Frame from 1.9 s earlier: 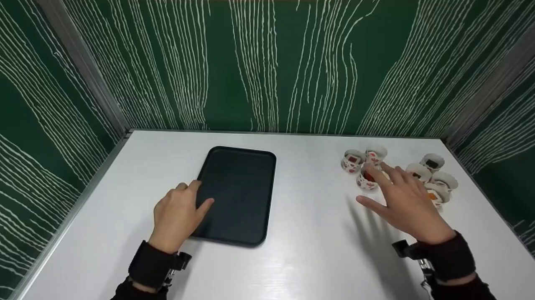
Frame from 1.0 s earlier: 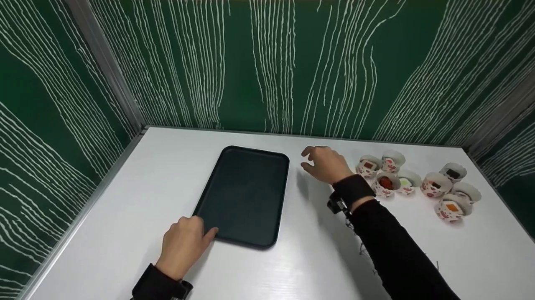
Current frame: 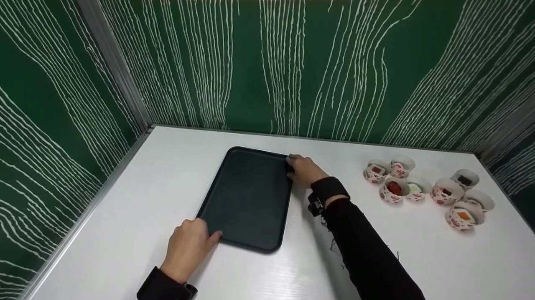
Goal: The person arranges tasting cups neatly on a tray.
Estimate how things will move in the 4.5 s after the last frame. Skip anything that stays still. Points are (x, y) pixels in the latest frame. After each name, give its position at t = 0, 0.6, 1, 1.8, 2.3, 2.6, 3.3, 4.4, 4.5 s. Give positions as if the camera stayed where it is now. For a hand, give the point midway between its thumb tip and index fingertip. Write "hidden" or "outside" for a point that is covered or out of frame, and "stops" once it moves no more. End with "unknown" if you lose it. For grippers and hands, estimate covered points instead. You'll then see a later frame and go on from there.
dark rectangular tray: (249, 198) (252, 201) (262, 205) (273, 209) (280, 213) (285, 216) (295, 222) (309, 233) (309, 234)
left hand: (224, 238) (223, 236) (222, 229) (229, 216) (232, 209) (237, 203) (246, 201) (264, 204) (265, 203)
right hand: (297, 164) (304, 167) (322, 170) (345, 189) (355, 207) (362, 218) (373, 245) (381, 234) (382, 234)

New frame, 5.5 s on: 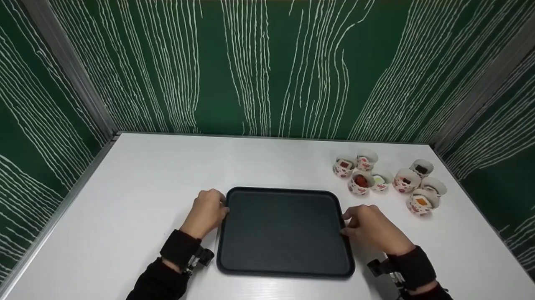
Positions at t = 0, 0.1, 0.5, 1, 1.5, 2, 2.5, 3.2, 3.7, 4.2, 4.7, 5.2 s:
floral cup with red-centered square piece: (344, 167) (344, 167) (344, 167) (344, 167) (344, 167) (344, 167) (344, 167) (342, 165) (341, 161) (331, 162) (319, 174) (307, 184)
left hand: (238, 204) (238, 204) (240, 200) (240, 196) (241, 191) (241, 189) (241, 187) (241, 186) (242, 184) (252, 179) (270, 178) (294, 180)
right hand: (353, 225) (352, 225) (358, 208) (361, 179) (358, 163) (354, 162) (353, 163) (353, 161) (351, 158) (339, 160) (326, 171) (314, 181)

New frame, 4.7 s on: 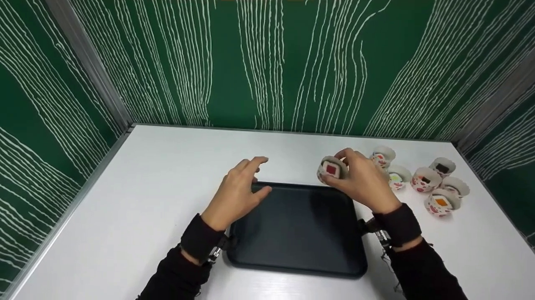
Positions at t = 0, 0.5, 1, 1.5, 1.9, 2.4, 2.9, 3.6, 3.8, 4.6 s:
floral cup with red-centered square piece: (333, 171) (320, 181) (313, 188) (310, 191) (309, 192) (304, 211) (303, 200) (297, 199) (294, 200) (274, 191)
left hand: (282, 173) (306, 176) (310, 181) (314, 185) (316, 188) (316, 207) (315, 194) (314, 194) (312, 196) (292, 190)
right hand: (340, 168) (327, 178) (319, 185) (316, 190) (317, 189) (314, 198) (318, 187) (320, 190) (316, 190) (322, 191)

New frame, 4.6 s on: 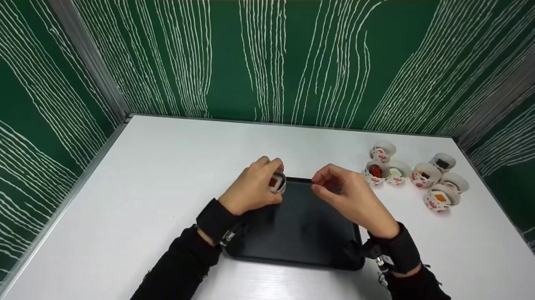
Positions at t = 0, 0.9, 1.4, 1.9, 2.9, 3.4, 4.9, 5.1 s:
floral cup with red-centered square piece: (273, 184) (257, 186) stops
left hand: (291, 183) (275, 186) (274, 183) (282, 171) (288, 168) (298, 176) stops
right hand: (322, 184) (328, 185) (328, 185) (330, 185) (406, 181) (437, 186) (442, 188) (440, 191)

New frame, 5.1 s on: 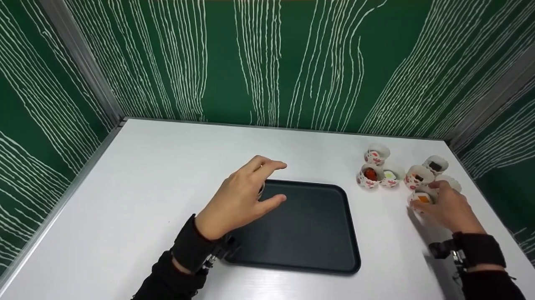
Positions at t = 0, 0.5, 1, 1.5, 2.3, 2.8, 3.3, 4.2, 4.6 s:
floral cup with orange-centered square piece: (424, 201) (418, 201) (414, 197) (397, 188) (340, 184) (319, 184) (304, 188) (294, 189) (288, 189)
right hand: (433, 193) (428, 194) (422, 189) (402, 183) (347, 179) (324, 180) (308, 184) (303, 187) (309, 191)

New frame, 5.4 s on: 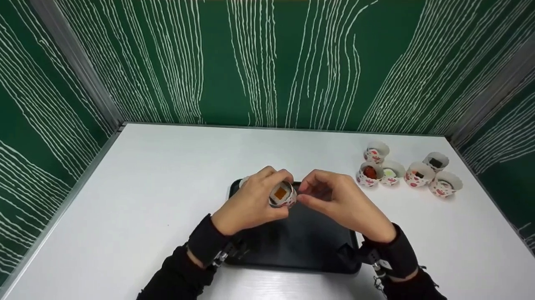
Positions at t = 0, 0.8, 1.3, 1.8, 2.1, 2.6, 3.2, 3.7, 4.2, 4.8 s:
left hand: (301, 195) (298, 190) (297, 194) (298, 194) (300, 194) (304, 183) (282, 181) (281, 183) (277, 180) (277, 180)
right hand: (309, 195) (318, 189) (318, 190) (317, 191) (318, 191) (320, 187) (339, 173) (371, 148) (382, 143) (380, 144)

